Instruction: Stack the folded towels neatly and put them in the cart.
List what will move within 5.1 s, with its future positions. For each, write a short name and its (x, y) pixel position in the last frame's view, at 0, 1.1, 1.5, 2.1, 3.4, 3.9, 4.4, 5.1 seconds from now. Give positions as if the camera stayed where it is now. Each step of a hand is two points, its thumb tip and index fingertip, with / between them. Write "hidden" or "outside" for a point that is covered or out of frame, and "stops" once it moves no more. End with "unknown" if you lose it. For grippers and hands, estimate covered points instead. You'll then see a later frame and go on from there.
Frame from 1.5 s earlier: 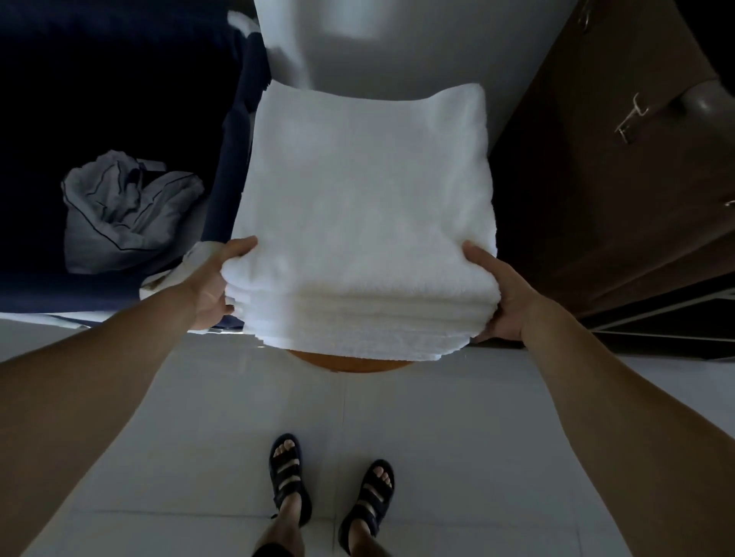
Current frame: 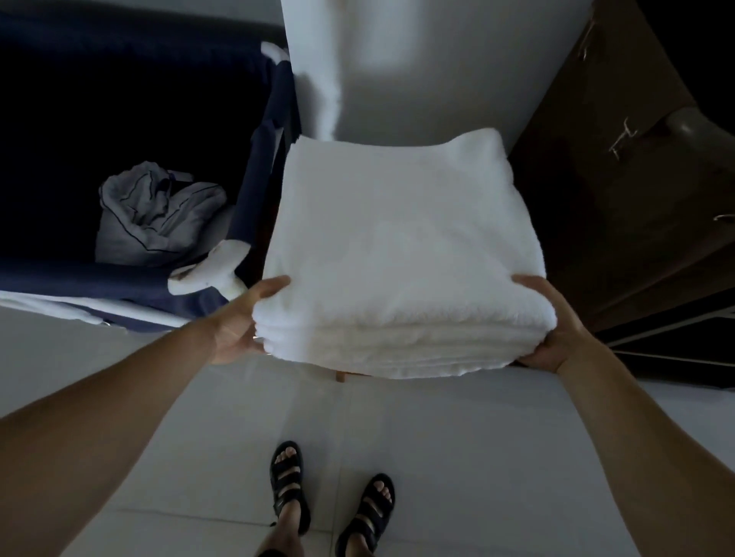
stack of thick folded white towels: (402, 253) (403, 279) (400, 277) (397, 295) (396, 290) (397, 290) (397, 289) (499, 389)
left hand: (287, 282)/(301, 297) (291, 310)/(313, 331) (291, 288)/(302, 312) (300, 280)/(322, 304) (295, 249)/(315, 273) unknown
right hand: (506, 284)/(482, 287) (507, 306)/(489, 312) unknown

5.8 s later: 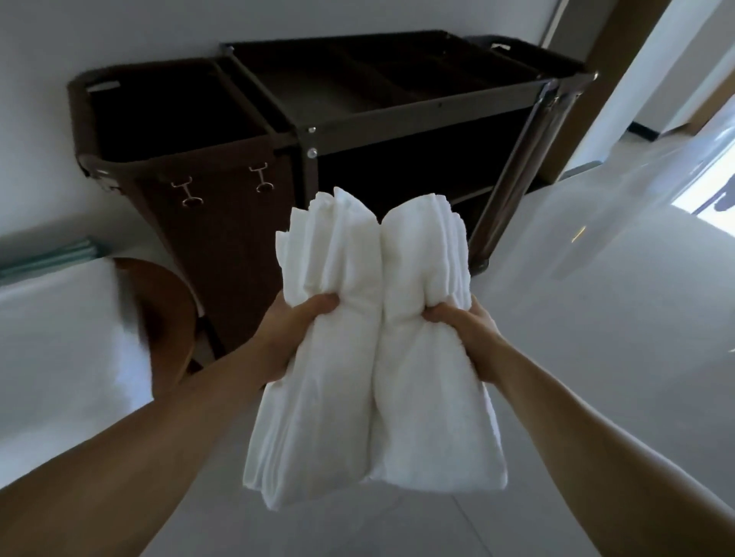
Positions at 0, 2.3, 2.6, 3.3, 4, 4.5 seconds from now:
stack of thick folded white towels: (379, 342) hidden (404, 199) (411, 199) (388, 195) (380, 193)

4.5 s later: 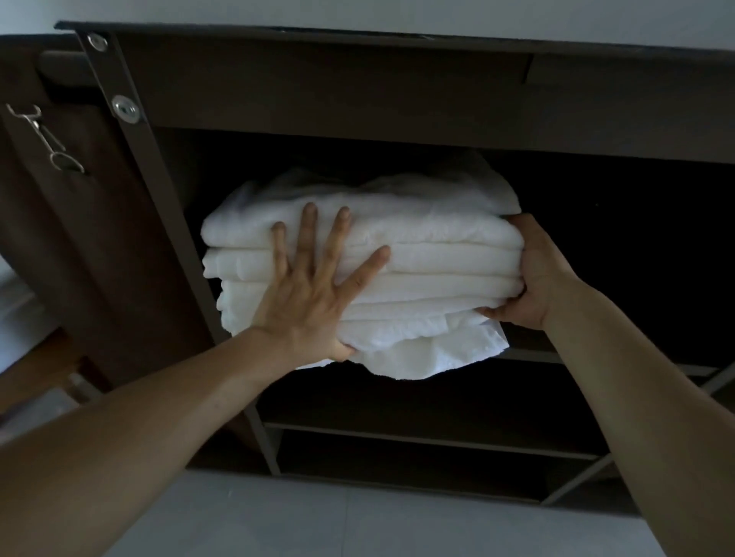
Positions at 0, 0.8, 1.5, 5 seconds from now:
stack of thick folded white towels: (365, 266) (387, 272) (376, 288) (392, 245)
left hand: (360, 354)/(378, 239) (392, 333)/(428, 232) (390, 339)/(393, 256) (371, 295)/(337, 192)
right hand: (492, 213)/(476, 238) (530, 371)/(538, 355) (569, 318)/(483, 324) (501, 205)/(491, 230)

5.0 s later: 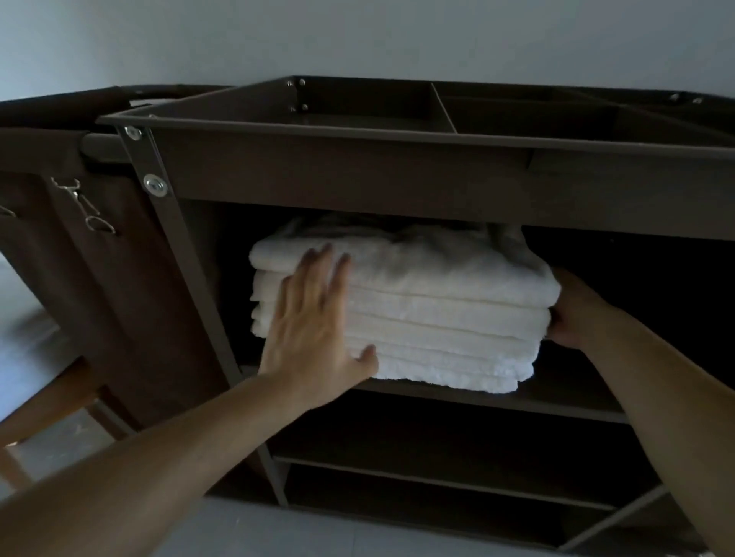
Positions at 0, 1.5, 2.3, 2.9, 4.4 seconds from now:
stack of thick folded white towels: (400, 304) (359, 295) (366, 295) (346, 287) hidden
left hand: (378, 349)/(347, 251) (316, 340)/(328, 264) (349, 317)/(304, 247) (198, 376)/(185, 283) outside
right hand: (510, 256)/(500, 281) (438, 288)/(461, 285) (415, 321)/(455, 262) (234, 385)/(276, 292) outside

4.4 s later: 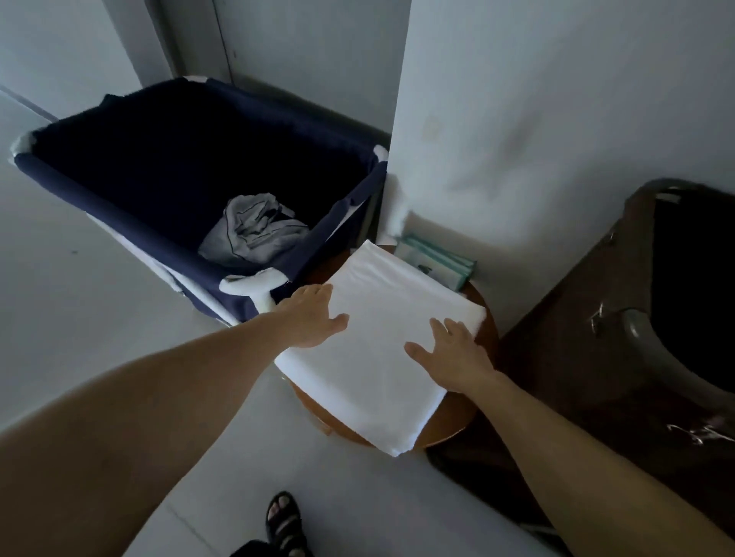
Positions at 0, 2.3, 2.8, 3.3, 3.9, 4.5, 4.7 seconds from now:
stack of thin folded white towels: (381, 342) hidden hidden (395, 353) (391, 358) outside outside

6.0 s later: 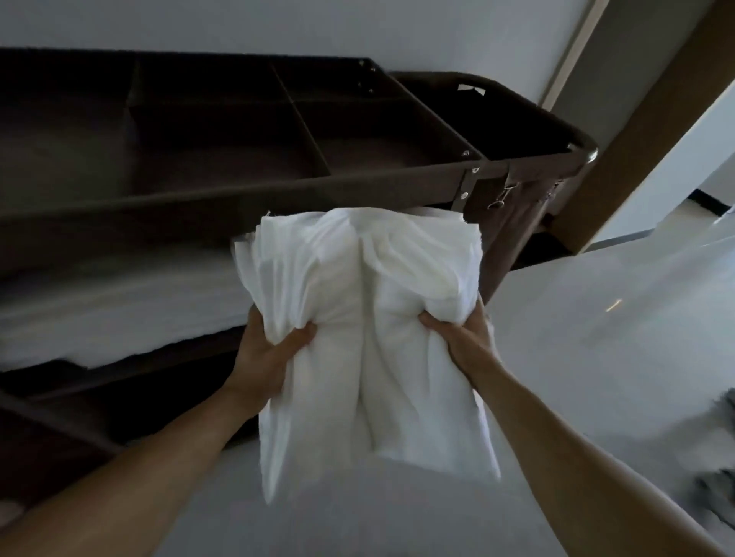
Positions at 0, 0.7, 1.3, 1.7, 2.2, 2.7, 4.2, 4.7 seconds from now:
stack of thin folded white towels: (367, 339) (347, 311) (356, 309) (356, 304) (350, 300) (355, 298) hidden (363, 322)
left hand: (318, 324)/(285, 289) (297, 245)/(263, 247) (363, 284)/(357, 250) (366, 277)/(349, 238) (337, 275)/(313, 235) (340, 276)/(317, 237) unknown
right hand: (418, 313)/(448, 269) (377, 232)/(402, 243) (387, 233)/(407, 220) (368, 265)/(384, 223) (362, 264)/(378, 227) (417, 346)/(438, 301) unknown

